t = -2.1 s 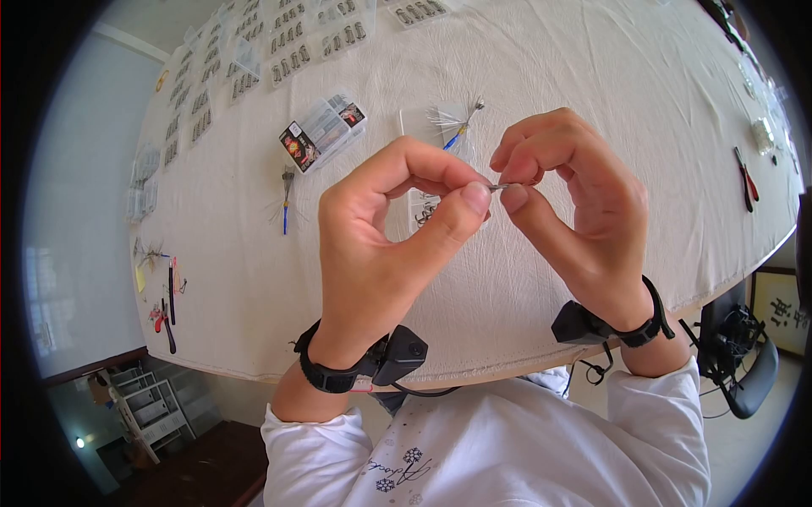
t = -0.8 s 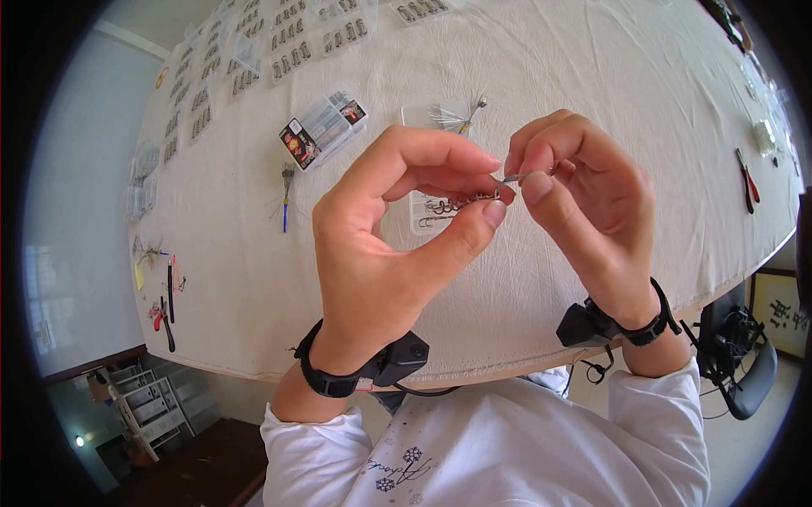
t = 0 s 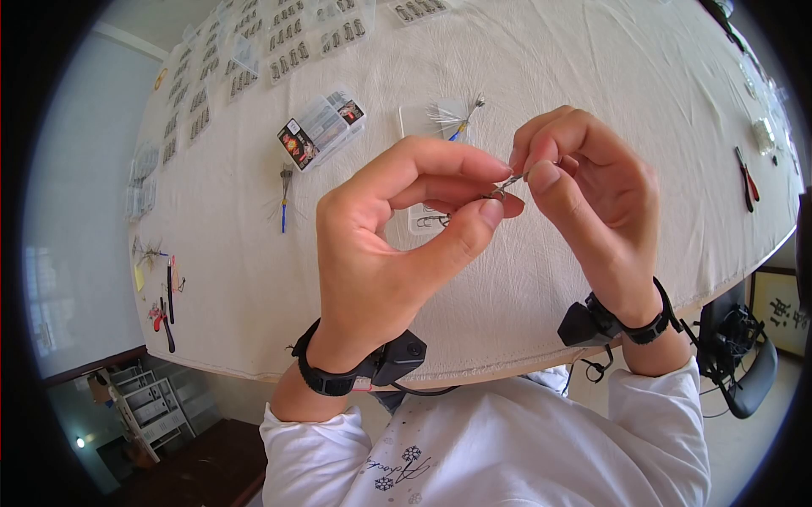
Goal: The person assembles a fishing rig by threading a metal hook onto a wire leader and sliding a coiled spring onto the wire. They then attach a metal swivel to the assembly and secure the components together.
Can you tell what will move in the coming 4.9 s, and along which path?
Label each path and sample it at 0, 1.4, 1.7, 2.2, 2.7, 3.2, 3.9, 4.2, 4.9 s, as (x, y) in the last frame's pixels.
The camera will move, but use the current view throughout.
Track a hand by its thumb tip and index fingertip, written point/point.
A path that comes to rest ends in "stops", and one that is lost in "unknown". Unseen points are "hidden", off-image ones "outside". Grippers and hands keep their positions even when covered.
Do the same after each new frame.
small metal swivel: (511, 181) (496, 181) (497, 185) (489, 182) (488, 196) (492, 200) (491, 200) (486, 194) (482, 184)
metal hook with coiled spring: (492, 196) (495, 192) (495, 195) (492, 211) (492, 205) (493, 209) (492, 213) (484, 204) (489, 204)
left hand: (494, 206)/(481, 166) (480, 191)/(474, 181) (472, 196)/(472, 190) (462, 193)/(464, 188) (456, 198)/(456, 194) (456, 203)/(462, 203) (462, 201)/(458, 201) (459, 198)/(458, 204) (462, 191)/(451, 198)
right hand: (537, 171)/(536, 171) (521, 189)/(528, 176) (518, 187)/(524, 173) (519, 188)/(515, 181) (517, 193)/(517, 185) (513, 194)/(515, 184) (509, 193)/(514, 187) (502, 201)/(509, 185) (510, 191)/(510, 184)

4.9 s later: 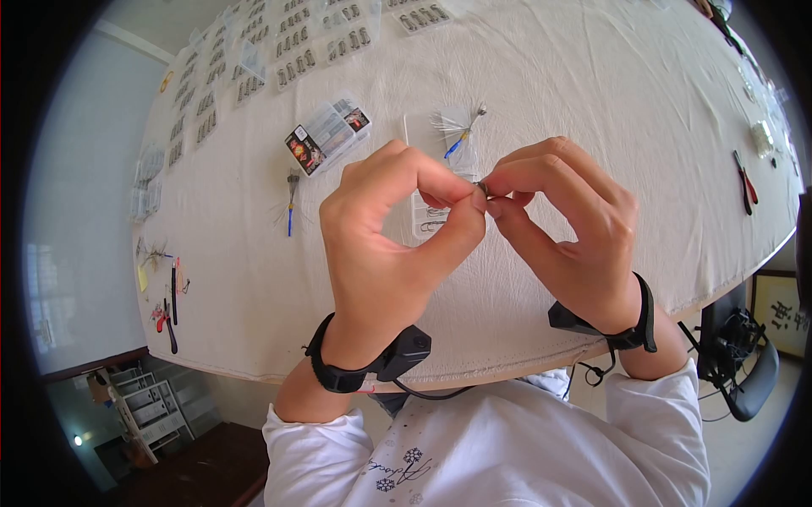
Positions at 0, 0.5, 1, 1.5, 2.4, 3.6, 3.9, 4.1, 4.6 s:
small metal swivel: (483, 189) (485, 186) (483, 195) (480, 193) hidden hidden (472, 188) (474, 193) (453, 203)
metal hook with coiled spring: (489, 208) (492, 209) (483, 204) (481, 207) hidden (490, 179) (489, 188) (483, 208) (481, 209)
left hand: (464, 196)/(454, 202) (461, 195)/(454, 200) (458, 198)/(459, 200) (453, 195)/(451, 195) (458, 189)/(451, 192) (442, 226)/(446, 187) (449, 200)/(446, 154) (468, 213)/(468, 177) (445, 218)/(439, 203)
right hand: (509, 196)/(509, 189) (513, 193)/(514, 186) (517, 199)/(514, 195) (513, 202)/(504, 194) (504, 198)/(511, 182) (508, 195)/(507, 173) (502, 206)/(510, 173) (500, 221)/(501, 179) (504, 222)/(484, 183)

